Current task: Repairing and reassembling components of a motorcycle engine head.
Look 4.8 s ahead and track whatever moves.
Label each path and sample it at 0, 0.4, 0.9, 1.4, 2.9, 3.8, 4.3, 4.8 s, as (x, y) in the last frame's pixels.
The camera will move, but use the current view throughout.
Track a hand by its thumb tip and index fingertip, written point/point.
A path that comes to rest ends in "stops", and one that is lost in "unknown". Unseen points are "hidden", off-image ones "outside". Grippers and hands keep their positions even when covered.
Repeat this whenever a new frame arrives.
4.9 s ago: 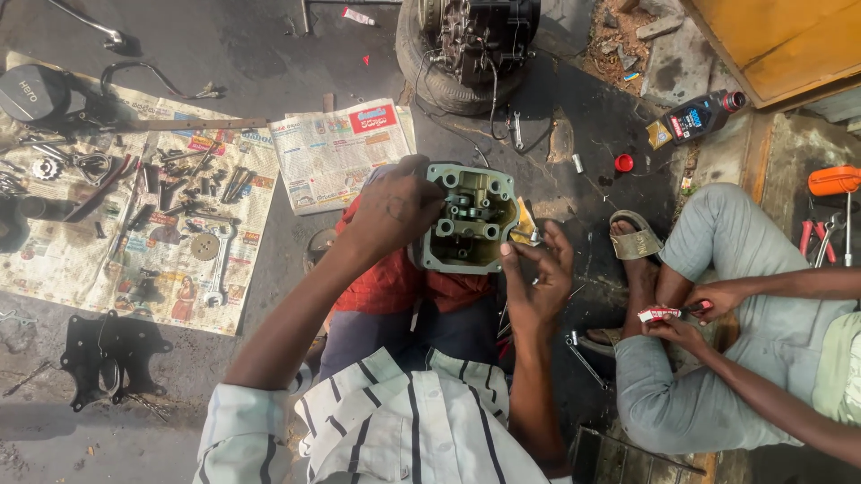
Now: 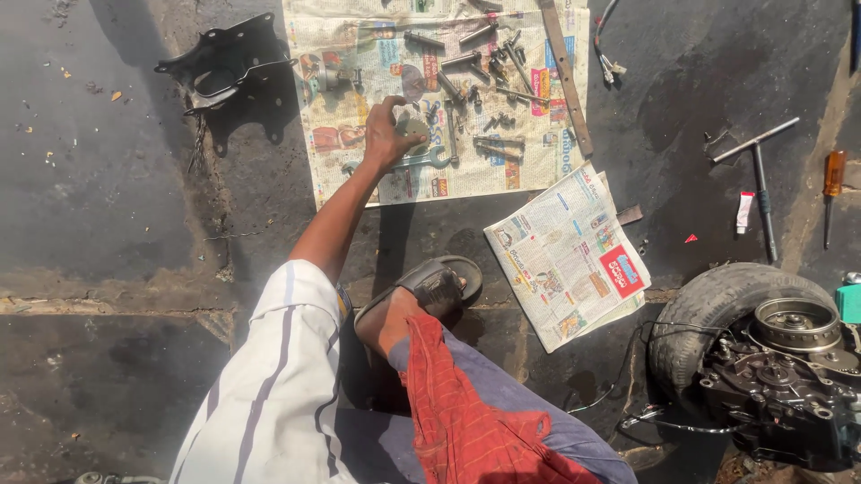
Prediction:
left hand: (421, 139)/(402, 103) (424, 158)/(397, 94) (426, 165)/(399, 102) (465, 85)/(473, 74) (479, 58)/(471, 65) (532, 44)/(526, 55) (524, 52)/(518, 58) (470, 217)/(476, 234)

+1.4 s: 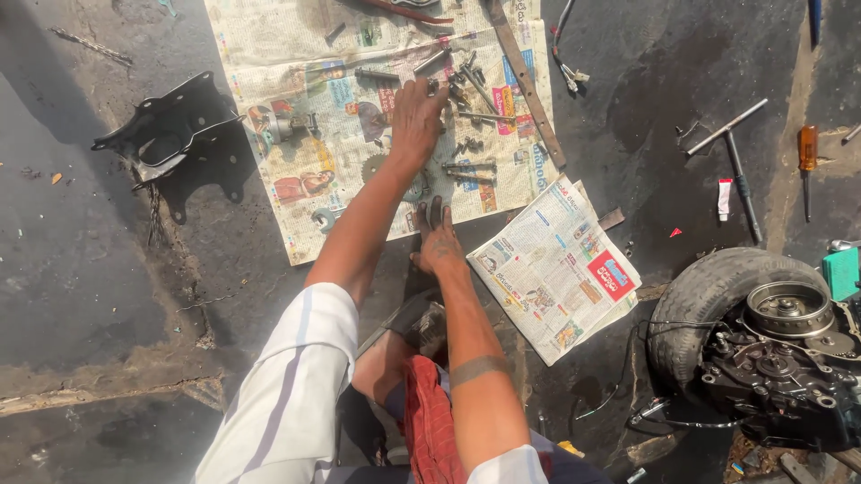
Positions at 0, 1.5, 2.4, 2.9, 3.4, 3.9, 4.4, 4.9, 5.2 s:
left hand: (432, 103)/(438, 90) (443, 71)/(435, 79) (495, 48)/(490, 60) (488, 59)/(482, 65) (455, 257)/(463, 271) (564, 430)/(560, 435) outside outside outside
right hand: (411, 258)/(422, 203) (412, 258)/(423, 200) (409, 253)/(421, 199) (412, 259)/(425, 202) (402, 245)/(422, 209) (598, 427)/(562, 379) outside outside outside

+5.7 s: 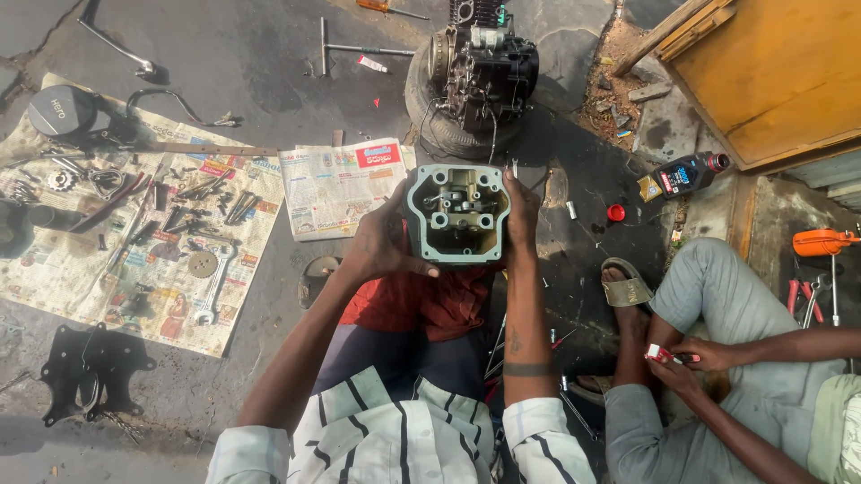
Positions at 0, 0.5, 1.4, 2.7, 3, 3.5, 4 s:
motorcycle cylinder head: (459, 214) (477, 217) (454, 240) (439, 222) stops
short steel rocker shaft: hidden hidden (420, 251) (458, 264) (455, 266) (467, 265) (453, 279)
short steel rocker shaft: hidden hidden (401, 259) (441, 265) (445, 267) (437, 269) hidden
left hand: (435, 279)/(406, 178) (398, 242)/(426, 209) (395, 226)/(433, 204) (407, 232)/(450, 211) (407, 230)/(457, 219) (417, 230)/(457, 227) (442, 270)/(453, 264)
right hand: (510, 175)/(494, 190) (536, 183)/(529, 179) (490, 254)/(489, 229) (462, 282)/(467, 272) (464, 281)/(464, 274) (482, 280)/(470, 283) (458, 299)/(460, 286)

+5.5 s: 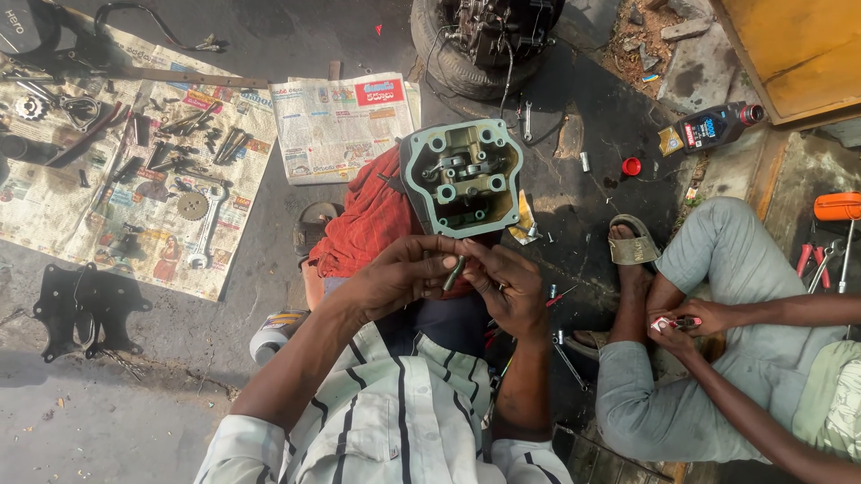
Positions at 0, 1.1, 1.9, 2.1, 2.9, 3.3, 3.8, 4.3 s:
motorcycle cylinder head: (463, 179) (463, 179) (463, 179) (463, 179) (463, 179) (466, 184) (451, 186) (444, 192)
short steel rocker shaft: (453, 273) (459, 247) (468, 246) (466, 245) (473, 249) hidden hidden hidden
left hand: (449, 263)/(471, 255) (441, 234)/(457, 239) (453, 265)/(458, 253) (458, 267)/(462, 244) (429, 217)/(418, 200) (447, 241)/(440, 213) (454, 258)/(442, 225) (454, 265)/(442, 218)
right hand: (464, 274)/(467, 244) (471, 263)/(479, 247) (480, 251)/(488, 228) (475, 253)/(481, 239) (474, 259)/(482, 250) (464, 237)/(469, 229) (460, 244)/(462, 238) (454, 245)/(457, 227)

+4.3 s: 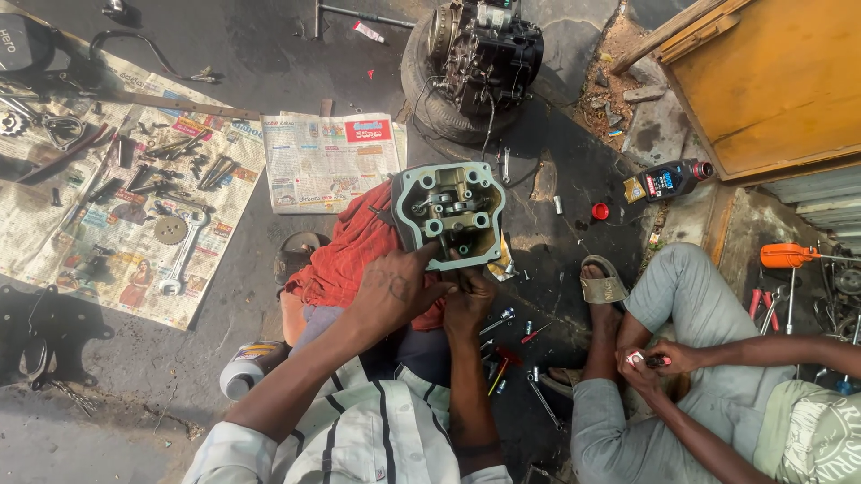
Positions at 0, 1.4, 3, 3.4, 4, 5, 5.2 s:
motorcycle cylinder head: (449, 215) (463, 212) (510, 195) (486, 204) (448, 217) (427, 227) (423, 228)
small red screwdriver: (534, 333) (534, 333) (534, 333) (637, 286) (609, 306) (383, 289) (357, 278)
left hand: (448, 289)/(438, 244) (436, 222)/(433, 170) (458, 206)/(489, 182) unknown
right hand: (447, 271)/(451, 254) (472, 255)/(513, 245) (511, 307)/(512, 303) (531, 296)/(528, 297) (545, 331)/(539, 331) (455, 307)/(432, 304) (455, 305)/(433, 300)

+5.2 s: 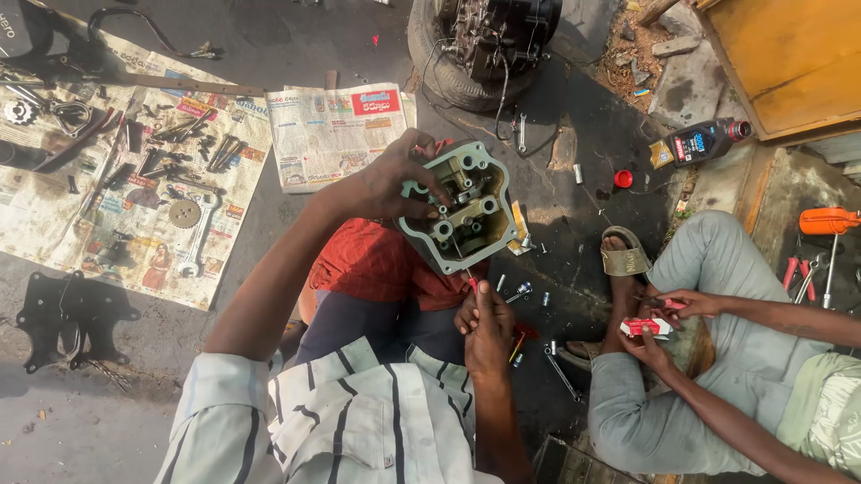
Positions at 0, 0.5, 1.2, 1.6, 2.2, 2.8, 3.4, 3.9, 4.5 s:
motorcycle cylinder head: (457, 207) (463, 207) (464, 206) (468, 204) (471, 204) (474, 204) (479, 205) (480, 203) (487, 200)
small red screwdriver: (470, 276) (470, 267) (471, 274) (476, 268) (485, 265) (484, 267) (480, 270) (482, 263) (488, 268)
left hand: (429, 220)/(448, 204) (429, 227)/(454, 179) (431, 221)/(464, 180) (423, 213)/(456, 186) (426, 218)/(468, 191) (430, 217)/(473, 183) (429, 223)/(475, 188) stops
right hand: (486, 285)/(462, 280) (482, 281)/(468, 287) (489, 273)/(473, 274) (493, 269)/(480, 279) (487, 272)/(478, 273) (491, 274)/(481, 281) (480, 281)/(481, 272) (487, 276)/(478, 274) (497, 287)/(486, 282)

